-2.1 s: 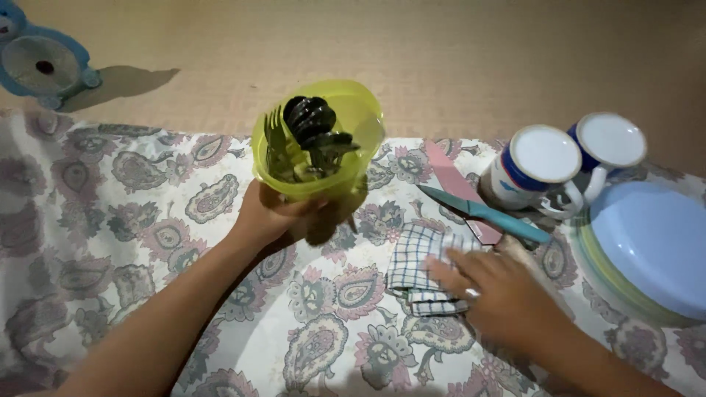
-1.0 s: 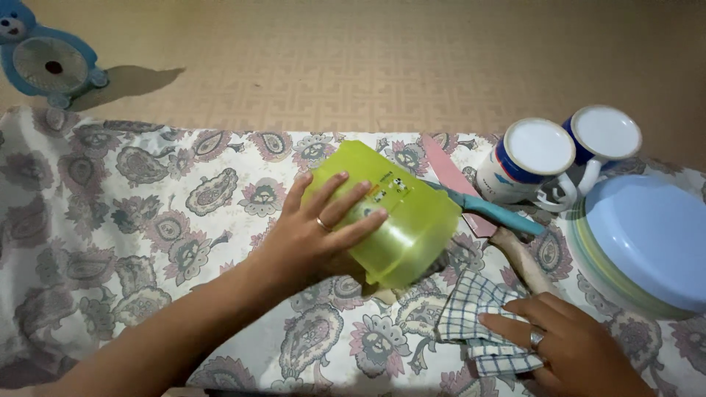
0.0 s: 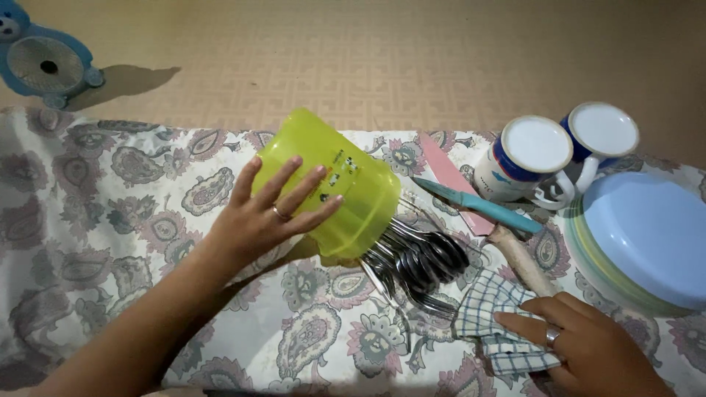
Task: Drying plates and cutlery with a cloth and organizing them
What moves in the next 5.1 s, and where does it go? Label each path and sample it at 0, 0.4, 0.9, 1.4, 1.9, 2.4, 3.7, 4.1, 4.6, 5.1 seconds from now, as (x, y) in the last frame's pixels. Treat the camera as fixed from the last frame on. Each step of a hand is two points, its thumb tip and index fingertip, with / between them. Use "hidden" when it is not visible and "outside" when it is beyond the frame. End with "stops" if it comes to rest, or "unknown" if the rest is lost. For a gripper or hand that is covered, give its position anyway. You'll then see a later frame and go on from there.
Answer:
lime green plastic cutlery holder: (325, 184) (278, 147) (287, 122) (310, 127) (318, 126) (379, 134) (423, 159) (375, 188) (394, 197) (408, 191)
checkered dish cloth: (499, 320) (500, 317) (505, 312) (507, 304) (502, 305) (419, 198) (502, 185) (443, 198) (479, 199) (518, 196)
bunch of metal spoons and forks: (414, 262) (411, 247) stops
left hand: (313, 216)/(340, 196) (264, 178)/(282, 156) (278, 166)/(254, 108) (297, 174)/(287, 129) (316, 184)/(299, 133) (355, 177)/(338, 138) (353, 195)/(330, 145) (311, 237)/(396, 213) (304, 227)/(386, 232) (313, 230)/(374, 173)
right hand: (548, 359)/(501, 317) (547, 356)/(502, 314) (548, 347)/(506, 310) (559, 340)/(511, 297) (549, 350)/(500, 287) (439, 245)/(432, 209) (451, 253)/(460, 220) (431, 267)/(445, 201) (468, 253)/(471, 204) (497, 227)/(460, 230)

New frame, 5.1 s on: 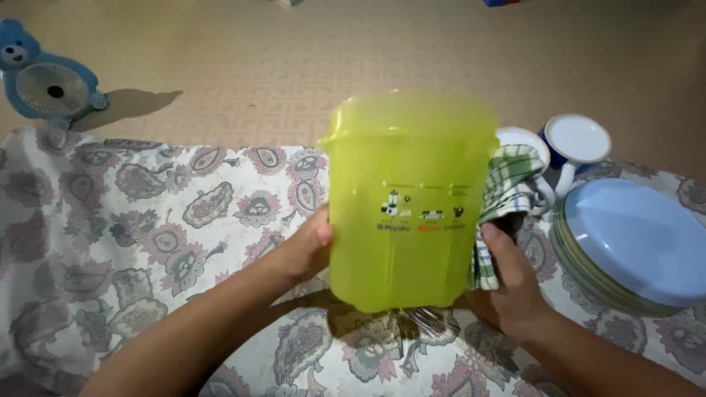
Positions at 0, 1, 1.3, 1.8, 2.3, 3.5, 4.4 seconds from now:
lime green plastic cutlery holder: (406, 201) (432, 180) (400, 150) (384, 163) (293, 116) (323, 136) (323, 136)
checkered dish cloth: (505, 204) (532, 199) (440, 252) (389, 277) (519, 167) (520, 169) (503, 180)
bunch of metal spoons and forks: (419, 322) (419, 322) (419, 322) (419, 322) (419, 322) (429, 256) (415, 253)
left hand: (325, 227)/(376, 183) (339, 211)/(340, 191) (387, 272)/(355, 167) (377, 263)/(360, 180) (287, 172)/(275, 124) (365, 256)/(414, 214) (368, 265)/(369, 248)
right hand: (488, 232)/(455, 236) (499, 237)/(486, 235) (441, 265)/(444, 233) (398, 280)/(384, 240) (494, 201)/(533, 165) (509, 202)/(532, 157) (502, 209)/(509, 178)

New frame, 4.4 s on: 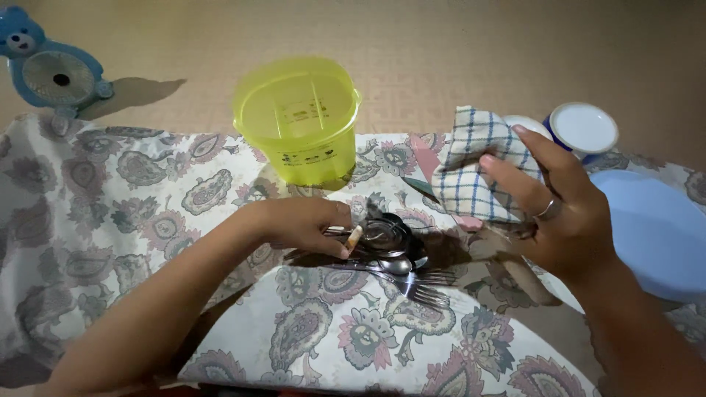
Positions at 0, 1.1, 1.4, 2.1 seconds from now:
checkered dish cloth: (483, 168) (470, 176) (476, 170) (467, 185)
bunch of metal spoons and forks: (386, 245) (388, 230) (390, 230) (369, 248)
left hand: (346, 256)/(349, 239) (359, 249)/(360, 234) (383, 242)/(377, 221) (370, 350)/(403, 338)
right hand: (484, 199)/(488, 165) (488, 204)/(472, 175) (484, 204)/(481, 166) (489, 202)/(471, 178)

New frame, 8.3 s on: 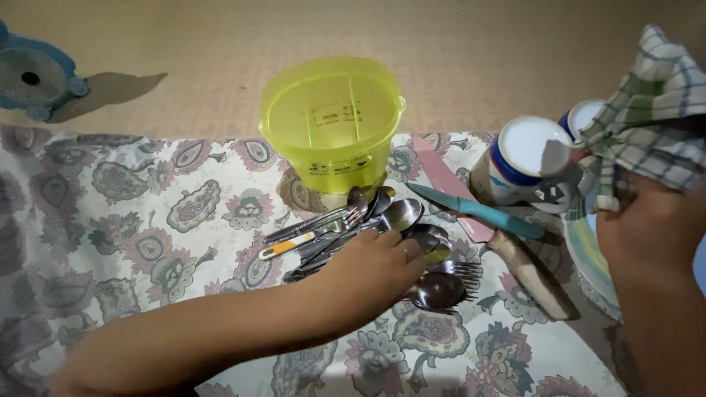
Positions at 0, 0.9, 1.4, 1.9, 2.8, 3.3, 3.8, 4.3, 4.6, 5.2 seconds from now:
checkered dish cloth: hidden (605, 126) (475, 199) (473, 240) (488, 230) (522, 221) (496, 205) (508, 212) (516, 211) (451, 271)
metal spoon: hidden (448, 316) (408, 249) (434, 294) (440, 292) (445, 284) (447, 288) (452, 293) (448, 288) (445, 241)
left hand: (411, 293)/(410, 273) (435, 327)/(438, 333) (410, 271)/(432, 272) (438, 310)/(450, 309) (437, 318)/(438, 343) (434, 307)/(436, 336) (437, 321)/(440, 347) (442, 328)/(439, 353) (439, 319)/(440, 344) (438, 338)/(435, 358)

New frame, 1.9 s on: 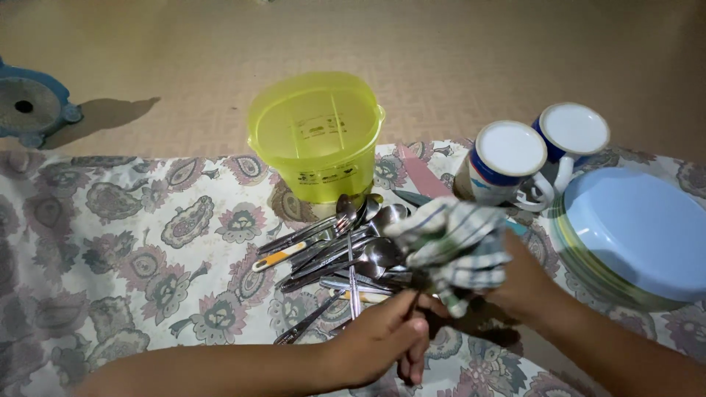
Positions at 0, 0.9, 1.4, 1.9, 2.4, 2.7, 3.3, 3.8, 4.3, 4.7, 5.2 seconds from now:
checkered dish cloth: (452, 245) (468, 235) (501, 225) (477, 210) (488, 216) (496, 215) (436, 277) (463, 251) (447, 248) (444, 249) (442, 252)
metal spoon: (417, 300) (422, 298) (427, 289) (429, 293) (433, 298) (430, 293) (428, 247) (439, 193) (426, 194) (408, 163) (225, 37)
left hand: (420, 316)/(433, 314) (420, 323)/(422, 349) (416, 313)/(420, 342) (420, 327)/(424, 353) (424, 333)/(424, 359) (422, 325)/(425, 350) (422, 343)/(420, 364) (444, 216)/(423, 181) (422, 170)/(413, 165) (390, 119)/(380, 120) (108, 8)/outside
right hand: (434, 278)/(420, 240) (461, 256)/(446, 239) (476, 240)/(472, 214) (480, 249)/(466, 225) (482, 243)/(486, 220) (499, 232)/(509, 212) (436, 297)/(431, 279) (458, 272)/(453, 246) (445, 270)/(450, 241) (441, 276)/(445, 246) (443, 281)/(439, 263)

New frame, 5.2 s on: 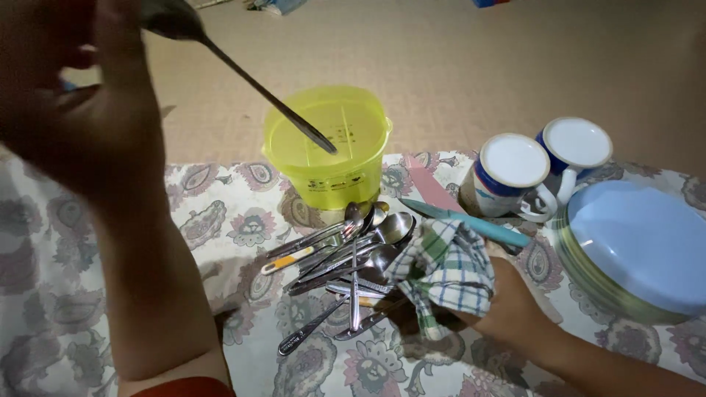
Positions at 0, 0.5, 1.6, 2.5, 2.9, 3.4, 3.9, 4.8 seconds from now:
checkered dish cloth: (443, 270) (454, 271) (577, 182) (558, 192) (516, 194) (480, 241) (511, 204) (474, 230)
metal spoon: (237, 68) (321, 106) (328, 131) stops
metal spoon: (367, 322) (367, 322) (367, 322) (421, 298) (406, 249) (424, 279) (456, 263) (427, 305)
left hand: (129, 39)/(124, 12) (295, 50)/(283, 59) (365, 189)/(378, 186) (455, 267)/(461, 255) (432, 200)/(432, 177) (463, 246)/(470, 222) (457, 270)/(460, 248) (418, 332)/(413, 360)
right hand: (445, 301)/(441, 282) (453, 299)/(446, 266) (539, 232)/(548, 194) (522, 243)/(536, 202) (541, 208)/(509, 197) (467, 260)/(460, 238) (505, 205)/(496, 192) (464, 252)/(474, 233)

